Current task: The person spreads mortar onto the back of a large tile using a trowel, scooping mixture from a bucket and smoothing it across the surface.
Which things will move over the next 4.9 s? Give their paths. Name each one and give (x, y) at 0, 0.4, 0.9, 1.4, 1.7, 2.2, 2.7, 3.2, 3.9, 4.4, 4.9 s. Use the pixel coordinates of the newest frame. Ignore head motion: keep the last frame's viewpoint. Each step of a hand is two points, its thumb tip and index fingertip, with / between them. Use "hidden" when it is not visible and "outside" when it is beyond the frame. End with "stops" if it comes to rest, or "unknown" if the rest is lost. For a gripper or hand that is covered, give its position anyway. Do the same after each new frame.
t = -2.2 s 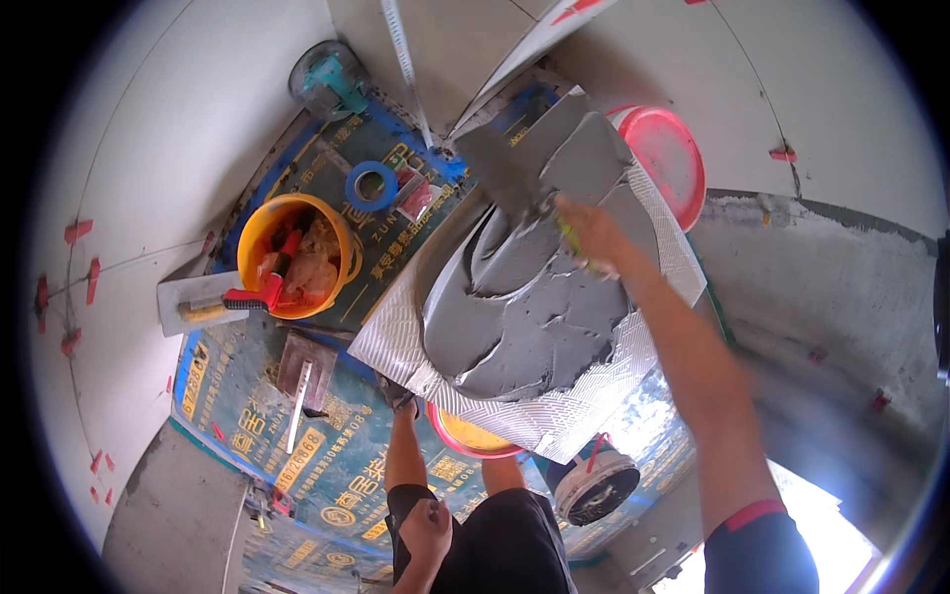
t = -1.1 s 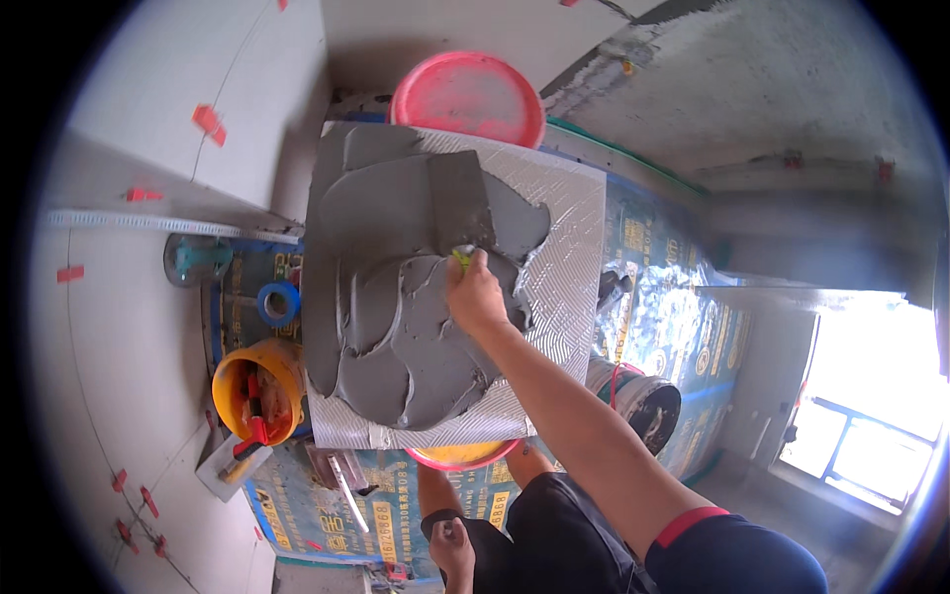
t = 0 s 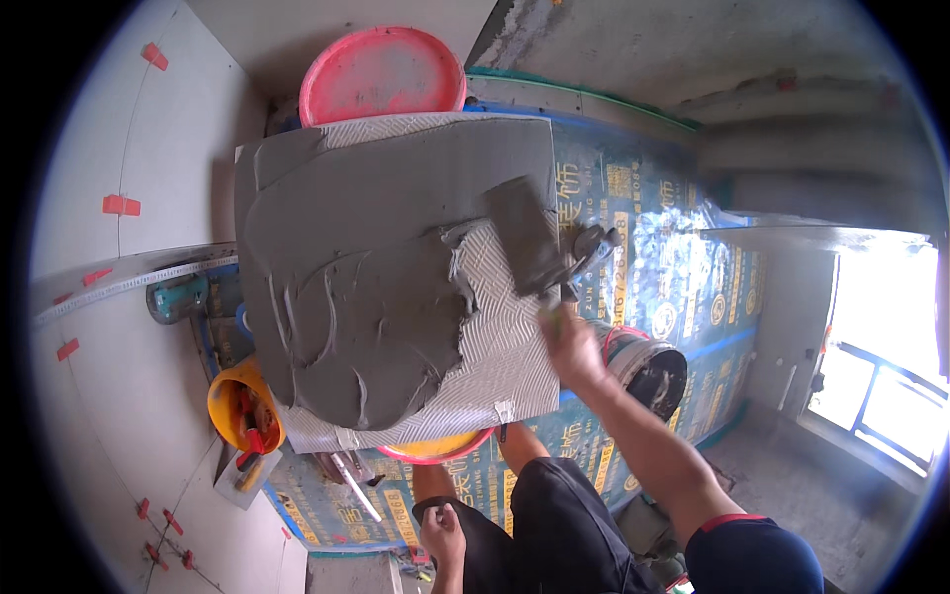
trowel with green handle: (528, 245) (460, 288) (587, 243) (417, 202) (468, 149) (569, 138) (350, 219) (335, 151) (313, 161) (342, 373) (352, 426)
left hand: (446, 507)/(444, 517) (441, 508)/(438, 516) (447, 503)/(444, 512) (452, 502)/(447, 510) (448, 507)/(448, 515) (452, 503)/(451, 513) (457, 502)/(455, 512) (457, 509)/(456, 516) (457, 506)/(459, 516) (462, 512)/(464, 521) (437, 521)/(440, 528)
right hand: (543, 322)/(548, 315) (472, 355)/(491, 344) (584, 290)/(596, 293) (447, 232)/(459, 239) (488, 184)/(496, 200) (584, 169)/(588, 185) (386, 254)/(396, 276) (365, 179)/(375, 188) (350, 151)/(379, 154) (371, 371)/(398, 356) (392, 479)/(404, 456)

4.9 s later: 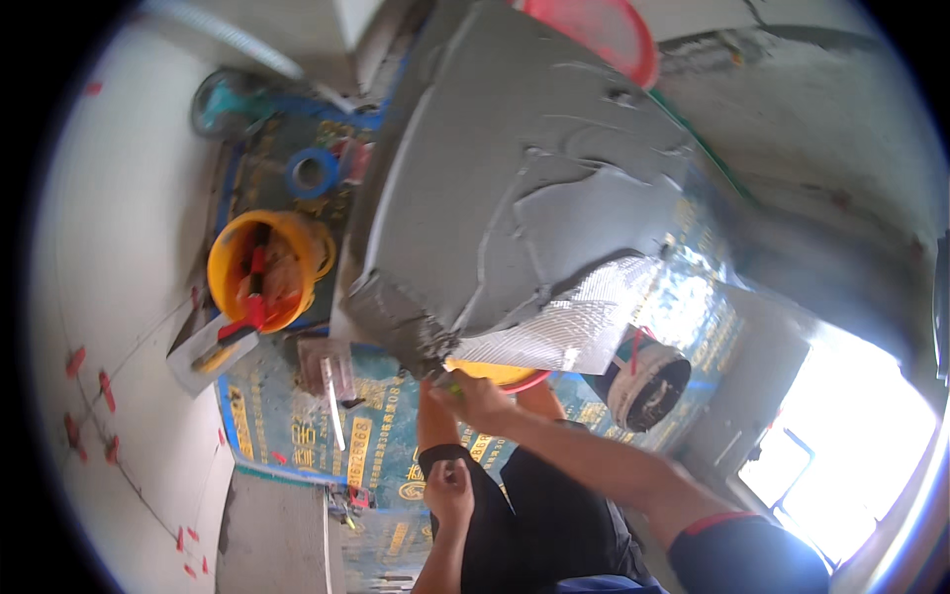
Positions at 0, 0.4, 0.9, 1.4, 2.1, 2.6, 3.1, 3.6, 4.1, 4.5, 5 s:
trowel with green handle: (404, 327) (553, 300) (635, 318) (626, 271) (640, 256) (662, 148) (598, 329) (634, 371) (603, 305) (599, 355) (707, 182)
left hand: (458, 459)/(454, 469) (438, 460)/(430, 470) (453, 456)/(445, 465) (469, 457)/(460, 464) (472, 460)/(461, 467) (485, 463)/(475, 468) (495, 463)/(486, 471) (479, 471)/(472, 481) (478, 469)/(471, 479) (481, 469)/(474, 478) (496, 465)/(488, 473)
right hand: (438, 398)/(448, 376) (530, 357)/(544, 361) (624, 354)/(615, 366) (637, 314)/(620, 336) (655, 302)/(660, 299) (691, 177)/(688, 177) (635, 347)/(636, 333) (661, 392)/(668, 378) (625, 347)/(627, 340) (625, 389)/(635, 376) (708, 214)/(714, 221)

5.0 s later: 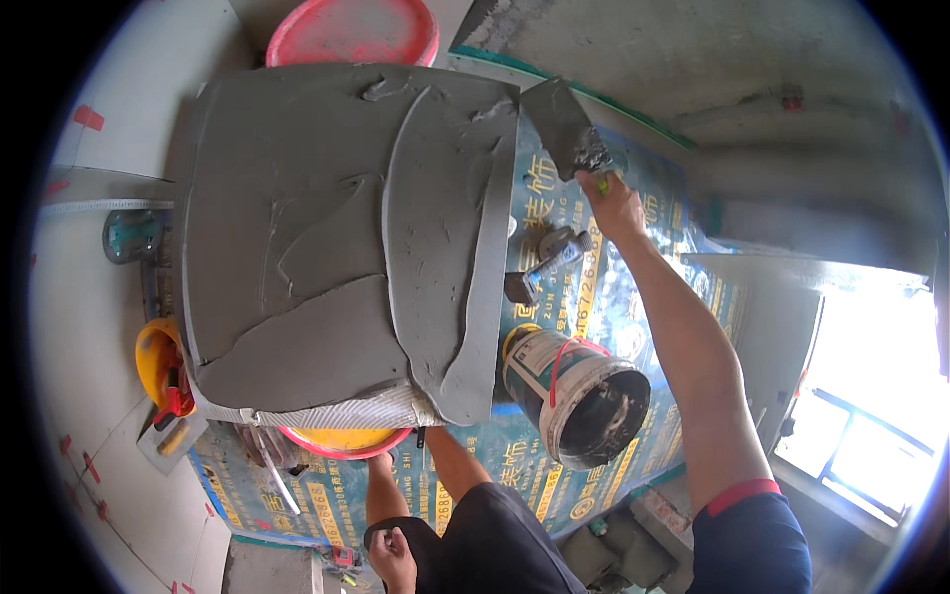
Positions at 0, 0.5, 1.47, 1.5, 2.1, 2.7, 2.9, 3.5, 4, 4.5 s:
trowel with green handle: (568, 137) (522, 160) (443, 383) (448, 387) (511, 467) (402, 404) (391, 431) (462, 406) (418, 374) (356, 456)
left hand: (394, 529)/(391, 536) (408, 530)/(403, 532) (371, 535)/(374, 546) (368, 535)/(371, 546) (350, 544)/(349, 552) (363, 550)/(363, 557) (371, 549)/(371, 558) (376, 549)/(377, 559) (375, 549)/(375, 558) (379, 548)/(383, 556)
right hand: (581, 176)/(604, 183) (555, 191)/(559, 212) (484, 404)/(511, 390) (496, 414)/(521, 399) (523, 506)/(532, 505) (444, 440)/(469, 433) (433, 465)/(456, 452) (496, 454)/(516, 438) (463, 423)/(486, 419) (396, 479)/(418, 459)

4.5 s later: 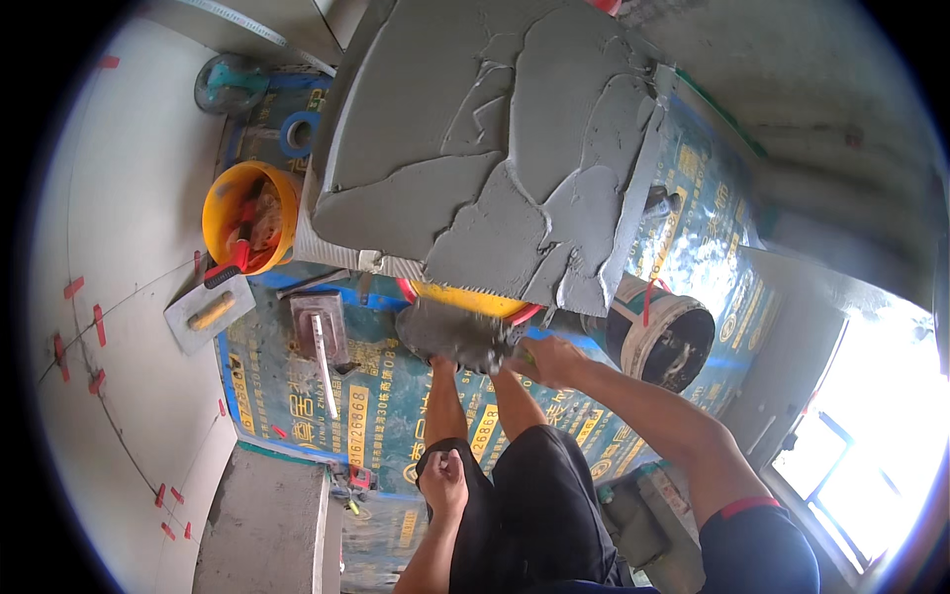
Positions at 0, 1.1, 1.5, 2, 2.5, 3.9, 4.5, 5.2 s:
trowel with green handle: (463, 337) (553, 189) (373, 224) (502, 104) (360, 48) (414, 240) (537, 149) (580, 73)
right hand: (509, 363)/(527, 349) (583, 231)/(579, 257) (413, 254)/(442, 262) (527, 147)/(553, 143) (396, 82)/(437, 64) (460, 276)/(489, 256) (556, 212)/(571, 211) (576, 106)/(588, 120)

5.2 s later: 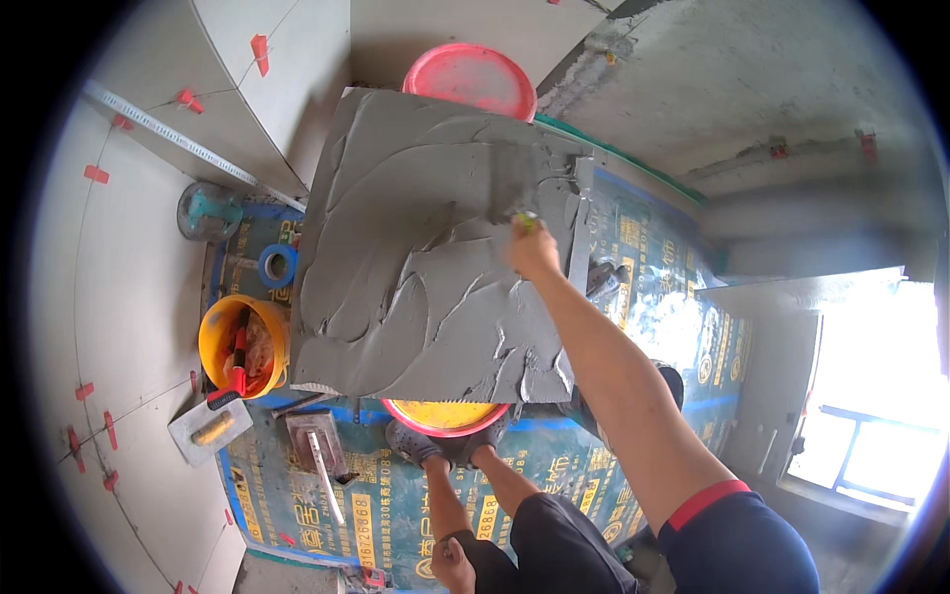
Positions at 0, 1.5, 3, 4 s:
trowel with green handle: (515, 186) (609, 243) (637, 250) (661, 311)
left hand: (457, 537)/(450, 538) (454, 533)/(449, 544) (453, 526)/(448, 539) (446, 521)/(444, 535)
right hand: (515, 220)/(529, 228) (593, 270)/(590, 288) (628, 280)/(627, 297) (637, 363)/(652, 360)

